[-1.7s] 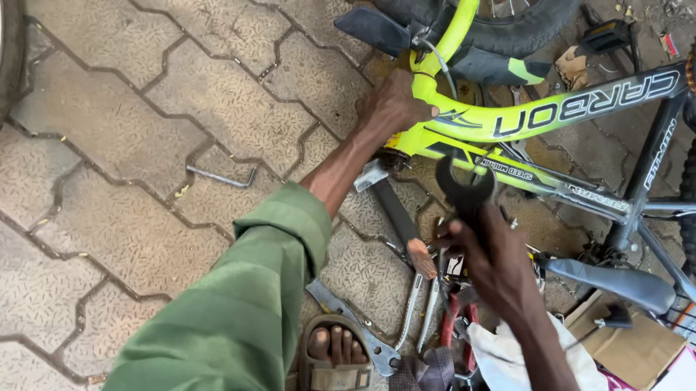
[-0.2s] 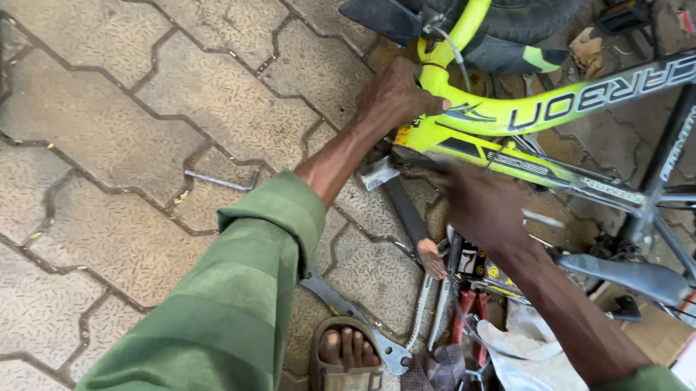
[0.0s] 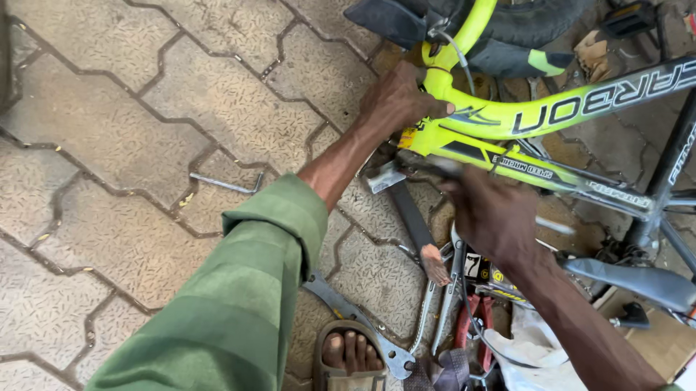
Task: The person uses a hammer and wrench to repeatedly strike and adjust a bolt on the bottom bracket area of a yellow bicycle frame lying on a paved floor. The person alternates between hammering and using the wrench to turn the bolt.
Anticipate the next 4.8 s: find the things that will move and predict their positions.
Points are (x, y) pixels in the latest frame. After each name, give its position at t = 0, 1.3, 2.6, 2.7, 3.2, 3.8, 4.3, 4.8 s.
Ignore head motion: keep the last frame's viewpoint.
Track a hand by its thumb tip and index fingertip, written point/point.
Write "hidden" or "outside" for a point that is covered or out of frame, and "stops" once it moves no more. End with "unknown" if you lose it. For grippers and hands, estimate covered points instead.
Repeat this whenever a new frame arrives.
large black flat wrench: (468, 185) (487, 165) (576, 181) (580, 185) (546, 150) (549, 138) (550, 160) (541, 158)
hammer: (410, 216) (410, 216) (410, 216) (410, 216) (410, 216) (410, 216) (441, 252) (438, 245)
yellow and black bicycle: (524, 119) (544, 100) (580, 110) (585, 113) (599, 116) (571, 109) stops
left hand: (449, 111)/(432, 95) (464, 100)/(445, 82) (487, 106)/(464, 96) (492, 107)/(466, 99) (488, 104)/(456, 108) (397, 140)/(391, 119) (412, 225)/(400, 215) (412, 135)/(413, 118)
right hand: (452, 182)/(452, 170) (469, 166)/(468, 159) (648, 157)/(577, 171) (638, 151)/(573, 177) (543, 106)/(522, 117) (557, 92)/(540, 116) (571, 112)/(531, 150) (566, 109)/(517, 149)

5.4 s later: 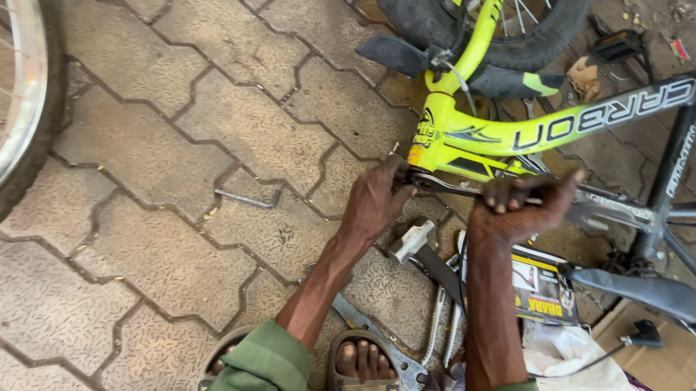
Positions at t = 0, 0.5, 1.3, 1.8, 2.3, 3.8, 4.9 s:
large black flat wrench: (506, 199) (512, 185) (527, 180) (483, 164) (479, 148) (459, 130) (321, 135)
yellow and black bicycle: (524, 137) (523, 122) (532, 114) (527, 111) (506, 122) stops
left hand: (412, 187)/(402, 165) (442, 158)/(429, 117) (468, 115)/(435, 82) (469, 109)/(460, 76) (421, 177)/(398, 126) (437, 148)/(419, 119) (380, 175)/(362, 151)
right hand: (587, 182)/(533, 200) (560, 174)/(517, 193) (527, 156)/(528, 193) (425, 140)/(435, 169) (575, 163)/(514, 105) unknown

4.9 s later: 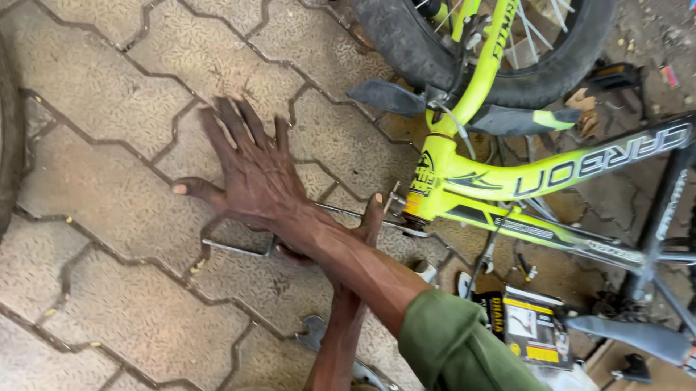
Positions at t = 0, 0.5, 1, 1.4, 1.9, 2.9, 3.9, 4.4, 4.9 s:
large black flat wrench: (332, 210) (336, 234) (549, 267) (548, 277) (533, 267) (537, 283) (521, 312) (331, 214) (336, 226)
yellow and black bicycle: (525, 182) (525, 182) (525, 182) (525, 182) (525, 182) (530, 199) (521, 189) stops
left hand: (391, 240)/(371, 212) (382, 255)/(359, 220) (440, 258)/(450, 245) (418, 260)/(415, 229) (427, 262)/(413, 232) (483, 275)/(430, 215) (439, 236)/(418, 198) (387, 262)/(361, 233) (393, 254)/(372, 217)
right hand: (171, 189)/(201, 95) (238, 242)/(263, 201) (666, 238)/(606, 209) (677, 297)/(607, 268) (641, 276)/(599, 264) (652, 300)/(588, 267) (563, 284)/(437, 221) (184, 172)/(217, 110) (234, 234)/(254, 182)

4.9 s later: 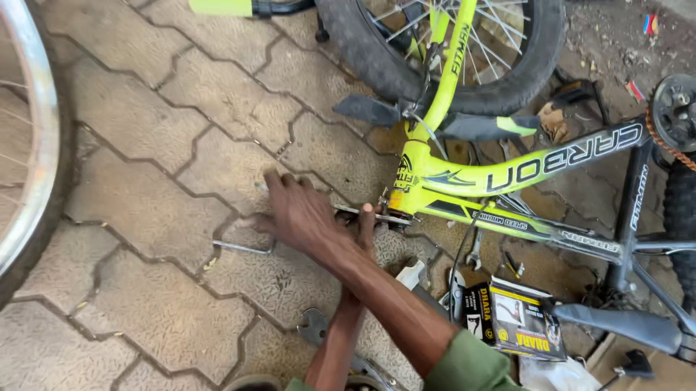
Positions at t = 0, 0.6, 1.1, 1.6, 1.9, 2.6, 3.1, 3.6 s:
large black flat wrench: (335, 207) (516, 227) (503, 239) (505, 249) (502, 248) (499, 244) (486, 238) (492, 232)
left hand: (386, 234)/(366, 201) (407, 246)/(396, 190) (417, 234)/(389, 202) (416, 235)/(394, 208) (414, 236)/(391, 204) (428, 241)/(385, 204) (418, 236)/(388, 206) (458, 226)/(395, 181)
right hand: (247, 212)/(265, 171) (659, 218)/(587, 193) (633, 268)/(557, 226) (634, 286)/(552, 241) (626, 282)/(553, 244) (636, 274)/(554, 244) (610, 253)/(531, 228) (600, 252)/(516, 237)

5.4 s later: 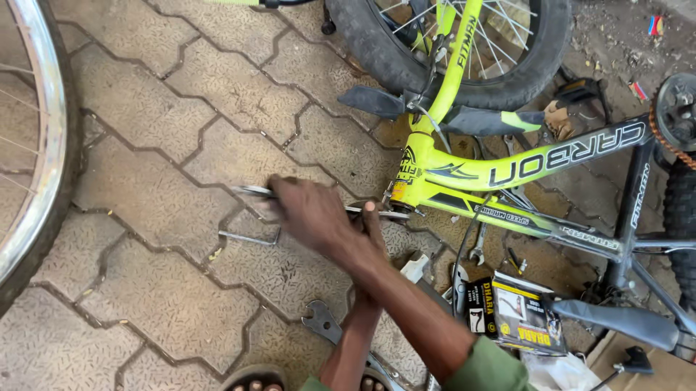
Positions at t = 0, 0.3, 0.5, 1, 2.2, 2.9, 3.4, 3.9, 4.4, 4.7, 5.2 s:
large black flat wrench: (324, 203) (453, 193) (518, 240) (507, 234) (500, 222) (447, 200) (344, 196) (321, 192) (300, 205) (518, 226) (491, 226)
left hand: (367, 239)/(374, 208) (420, 229)/(377, 185) (436, 239)/(390, 191) (428, 231)/(395, 189) (452, 215)/(408, 177) (426, 204)/(404, 180) (416, 225)/(378, 197) (417, 247)/(363, 200) (383, 227)/(365, 197) (422, 238)/(375, 195) (408, 224)/(384, 199)
right hand: (260, 202)/(271, 191) (420, 188)/(436, 153) (653, 270)/(576, 192) (626, 258)/(543, 205) (584, 246)/(492, 207) (519, 155)/(402, 129) (205, 128)/(241, 94) (191, 163)/(221, 113) (243, 210)/(258, 172) (615, 230)/(580, 163) (611, 253)/(539, 195)

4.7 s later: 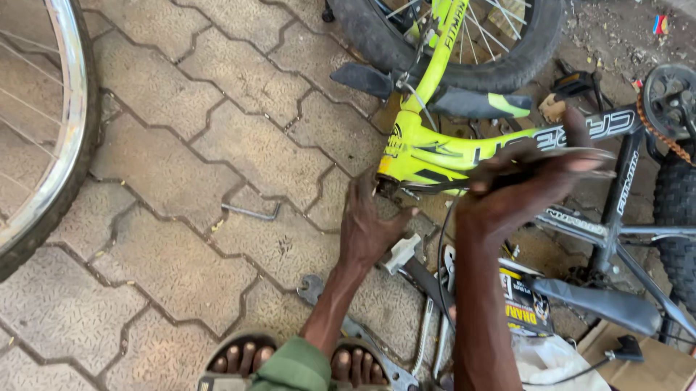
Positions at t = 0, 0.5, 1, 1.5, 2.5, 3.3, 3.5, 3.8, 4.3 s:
large black flat wrench: (495, 179) (477, 192) (462, 186) (476, 194) hidden (297, 161) (308, 171) (297, 182) (431, 188)
left hand: (413, 206)/(370, 165) (402, 196)/(380, 172) (412, 200)/(378, 164) (425, 195)/(387, 158) (387, 167)/(365, 156) (366, 171)/(352, 162) (350, 164)/(343, 164) (356, 173)/(350, 163) (399, 207)/(356, 173)
right hand: (576, 171)/(552, 121) (586, 211)/(523, 163) (548, 198)/(488, 149) (611, 249)/(552, 175) (228, 100)/(271, 122) (169, 143)/(196, 94) (226, 168)/(249, 139) (230, 192)/(246, 165) (405, 169)/(415, 166)

